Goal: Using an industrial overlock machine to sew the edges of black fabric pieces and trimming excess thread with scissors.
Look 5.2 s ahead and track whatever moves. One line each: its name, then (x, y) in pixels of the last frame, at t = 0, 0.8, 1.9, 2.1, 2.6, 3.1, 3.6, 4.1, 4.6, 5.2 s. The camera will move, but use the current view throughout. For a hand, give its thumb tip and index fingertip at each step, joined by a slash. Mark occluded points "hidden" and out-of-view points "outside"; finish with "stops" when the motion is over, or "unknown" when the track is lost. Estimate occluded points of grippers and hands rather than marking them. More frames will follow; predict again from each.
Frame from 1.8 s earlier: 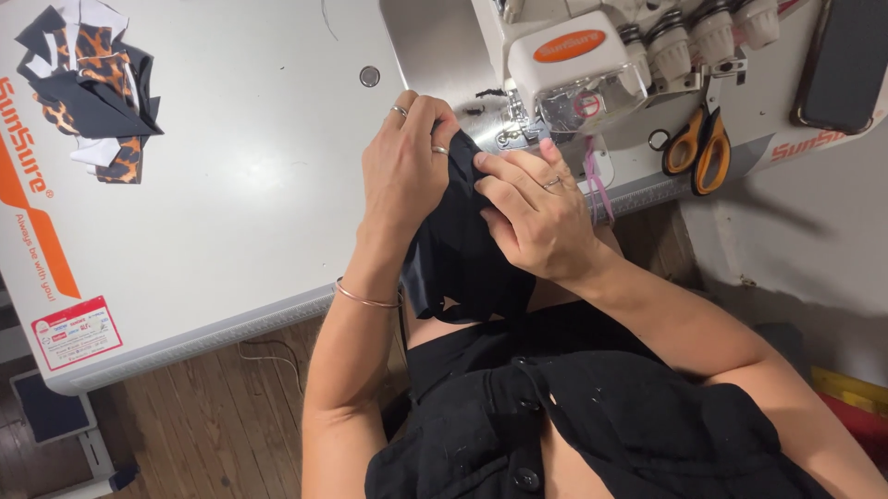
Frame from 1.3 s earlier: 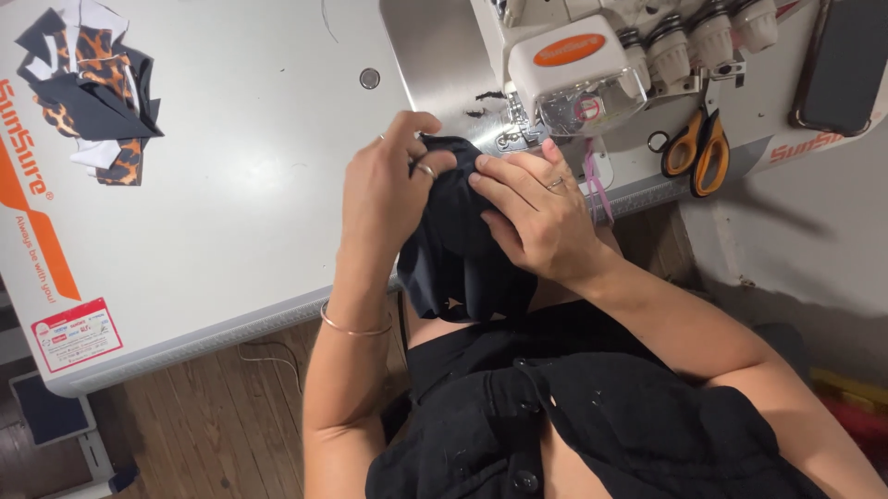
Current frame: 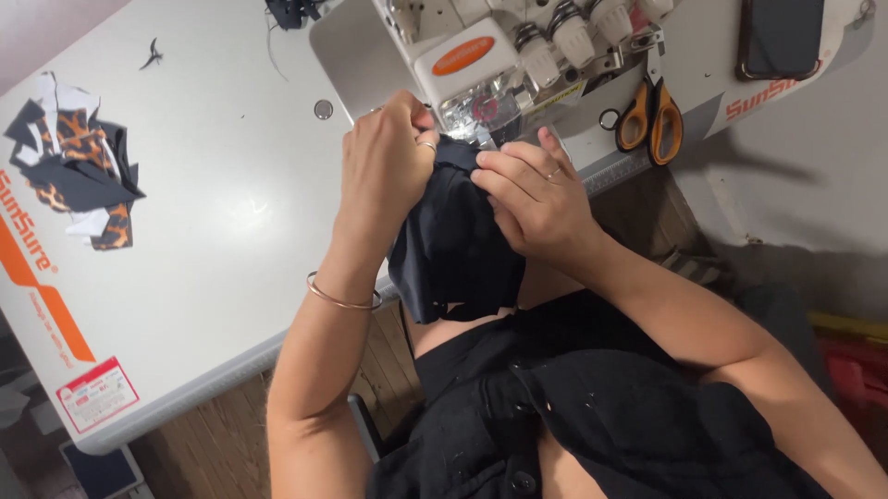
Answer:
black fabric garment piece: (451, 238) (440, 215) (443, 218) (443, 216) (429, 214) (424, 201) (405, 179) (423, 181) (428, 192) (426, 194)
left hand: (416, 135)/(417, 128) (418, 79)/outside (449, 156)/(459, 138) (448, 156)/(458, 138) (430, 156)/(456, 145) (420, 140)/(449, 132) (478, 273)/(455, 239) (451, 228)/(441, 208) (501, 255)/(519, 232) (527, 272)/(522, 259)
right hand: (496, 184)/(475, 176) (491, 169)/(476, 149) (482, 179)/(475, 145) (482, 189)/(475, 148) (486, 204)/(476, 163) (488, 191)/(476, 150) (478, 207)/(474, 213) (488, 222)/(489, 219) (490, 251)/(489, 255) (512, 267)/(504, 217)

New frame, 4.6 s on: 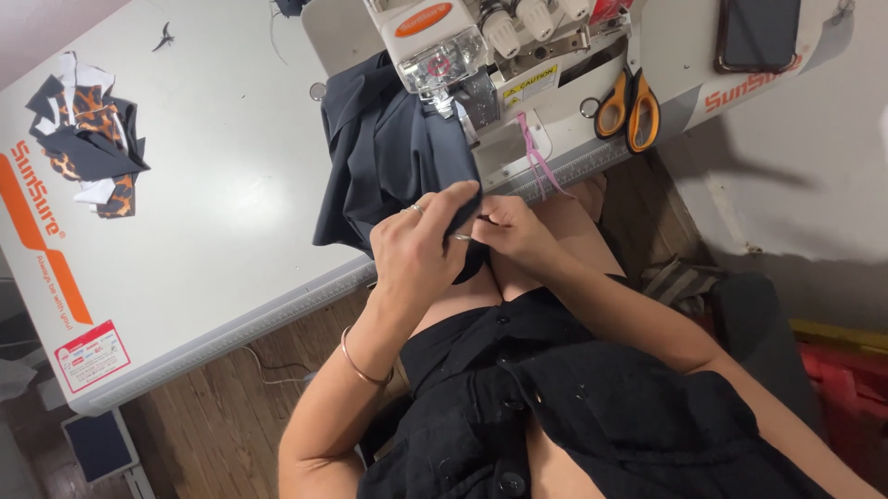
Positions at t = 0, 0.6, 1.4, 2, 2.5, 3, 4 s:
black fabric garment piece: (400, 159) (396, 160) (422, 167) (399, 147) (388, 153) (414, 201) (428, 259)
left hand: (465, 220)/(480, 196) (490, 238)/(485, 226) (443, 159)/(447, 130) (417, 124)/(413, 112) (416, 246)/(412, 244) (409, 370)/(386, 365) (333, 338)/(342, 331)
right hand: (462, 224)/(461, 228) (480, 236)/(473, 188) (485, 223)/(468, 212) (470, 192)/(454, 174) (469, 209)/(466, 148) (491, 257)/(486, 259) (509, 313)/(502, 297)

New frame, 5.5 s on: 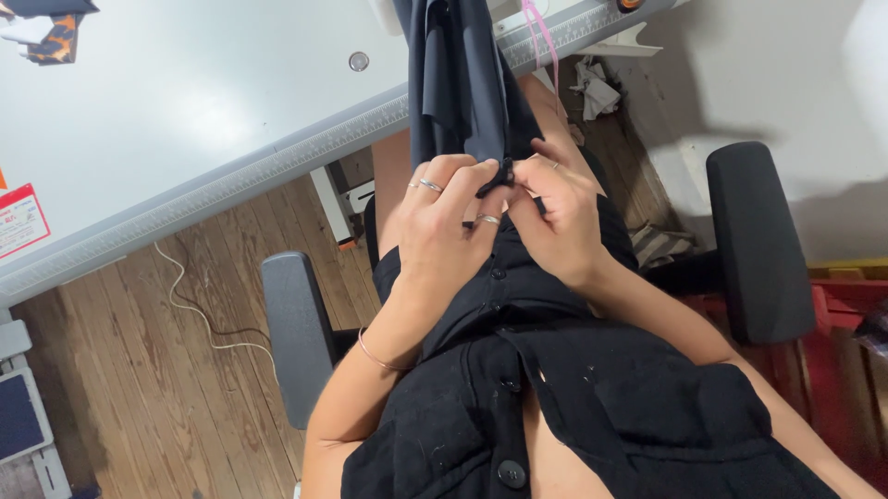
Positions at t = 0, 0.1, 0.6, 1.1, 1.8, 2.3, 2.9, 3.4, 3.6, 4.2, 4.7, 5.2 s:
black fabric garment piece: (461, 83) (457, 78) (440, 48) (453, 51) outside outside outside (455, 23) (450, 31) (435, 11) outside outside
left hand: (496, 181)/(494, 169) (501, 182)/(489, 167) (473, 168)/(485, 164) (488, 119)/(477, 108) (508, 66)/(503, 28) (446, 32)/(485, 26) outside outside outside outside outside outside
right hand: (508, 180)/(505, 186) (519, 184)/(495, 186) (495, 151)/(476, 131) (514, 146)/(490, 163) (460, 160)/(459, 176) (476, 148)/(459, 166) (393, 145)/(391, 155) (493, 162)/(489, 153) (498, 165)/(492, 156) (500, 131)/(496, 129) (494, 90)/(496, 94) (489, 57)/(490, 56)

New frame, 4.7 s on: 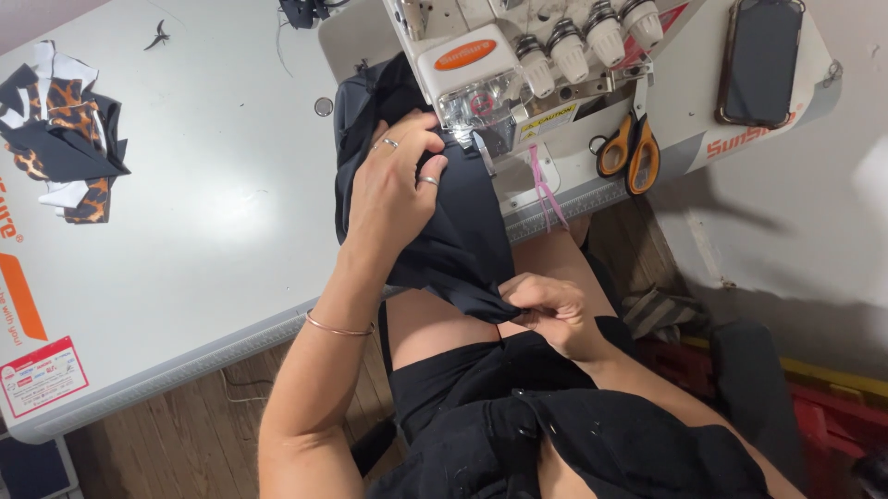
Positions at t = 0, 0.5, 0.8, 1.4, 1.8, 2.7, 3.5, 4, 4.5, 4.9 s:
black fabric garment piece: (444, 201) (424, 175) (412, 160) (394, 129) (381, 133) (375, 152) (382, 176) (364, 139) (351, 127) (379, 144)
left hand: (445, 160)/(439, 149) (435, 137)/(418, 113) (419, 107)/(405, 76) (399, 61)/(383, 17) (360, 55)/(332, 17) (316, 72)/(312, 72) (383, 239)/(394, 246) (324, 177)/(323, 129) (437, 183)/(440, 155) (316, 126)/(338, 107)
right hand: (507, 312)/(508, 318) (502, 279)/(503, 280) (503, 257)/(495, 264) (484, 212)/(482, 208) (477, 183)/(475, 178) (474, 176)/(473, 167) (466, 168)/(464, 162) (459, 173)/(454, 169) (457, 155)/(461, 158) (465, 166)/(476, 148)

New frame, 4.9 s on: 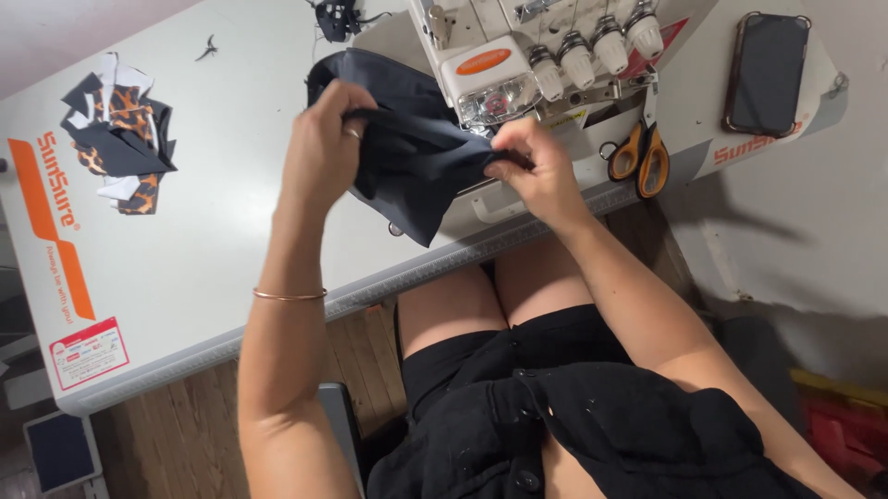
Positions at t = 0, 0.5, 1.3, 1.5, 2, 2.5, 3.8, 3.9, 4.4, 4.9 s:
black fabric garment piece: (405, 146) (393, 137) (405, 163) (424, 180) (423, 220) (430, 192) (434, 187) (432, 188) (445, 210) (446, 206)
left hand: (350, 128)/(370, 111) (309, 95)/(290, 60) (426, 245)/(415, 225) (440, 310)/(446, 311) (422, 356)/(411, 373) (377, 210)/(355, 212) (502, 268)/(510, 255) (501, 274)/(510, 258) (401, 133)/(396, 124) (520, 299)/(517, 291)
right hand: (484, 168)/(494, 151) (492, 176)/(495, 179) (488, 218)/(492, 210) (492, 239)/(493, 250) (490, 265)/(495, 263) (494, 261)/(491, 262) (506, 248)/(521, 242) (507, 259)/(521, 209) (511, 257)/(503, 250) (518, 260)/(510, 265)

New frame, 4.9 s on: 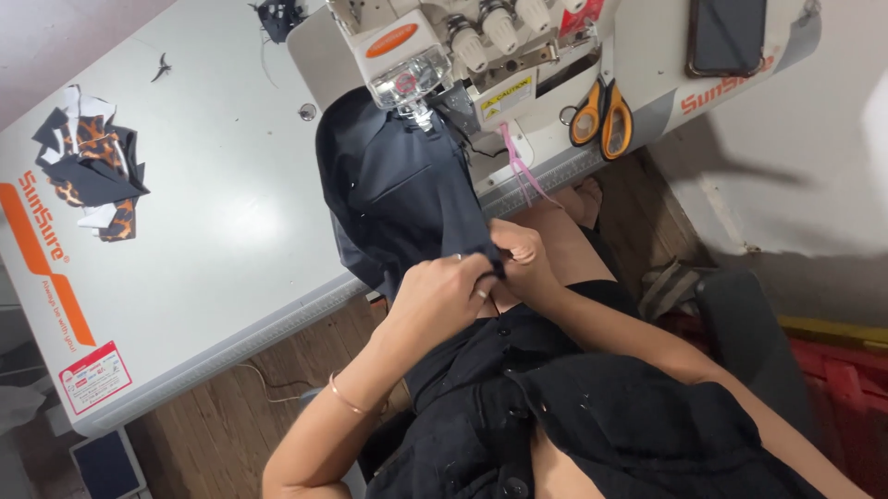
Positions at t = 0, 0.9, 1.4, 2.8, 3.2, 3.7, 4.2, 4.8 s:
left hand: (487, 280)/(483, 272) (404, 179)/(422, 168) (436, 183)/(442, 166) (356, 200)/(367, 214) (332, 208)/(340, 216) (389, 178)/(394, 163) (407, 187)/(425, 165) (403, 185)/(422, 158)
right hand: (489, 241)/(481, 246) (474, 245)/(484, 251) (465, 253)/(473, 238) (458, 200)/(463, 208) (455, 197)/(462, 213) (452, 199)/(454, 218) (458, 205)/(453, 232) (454, 194)/(454, 220)

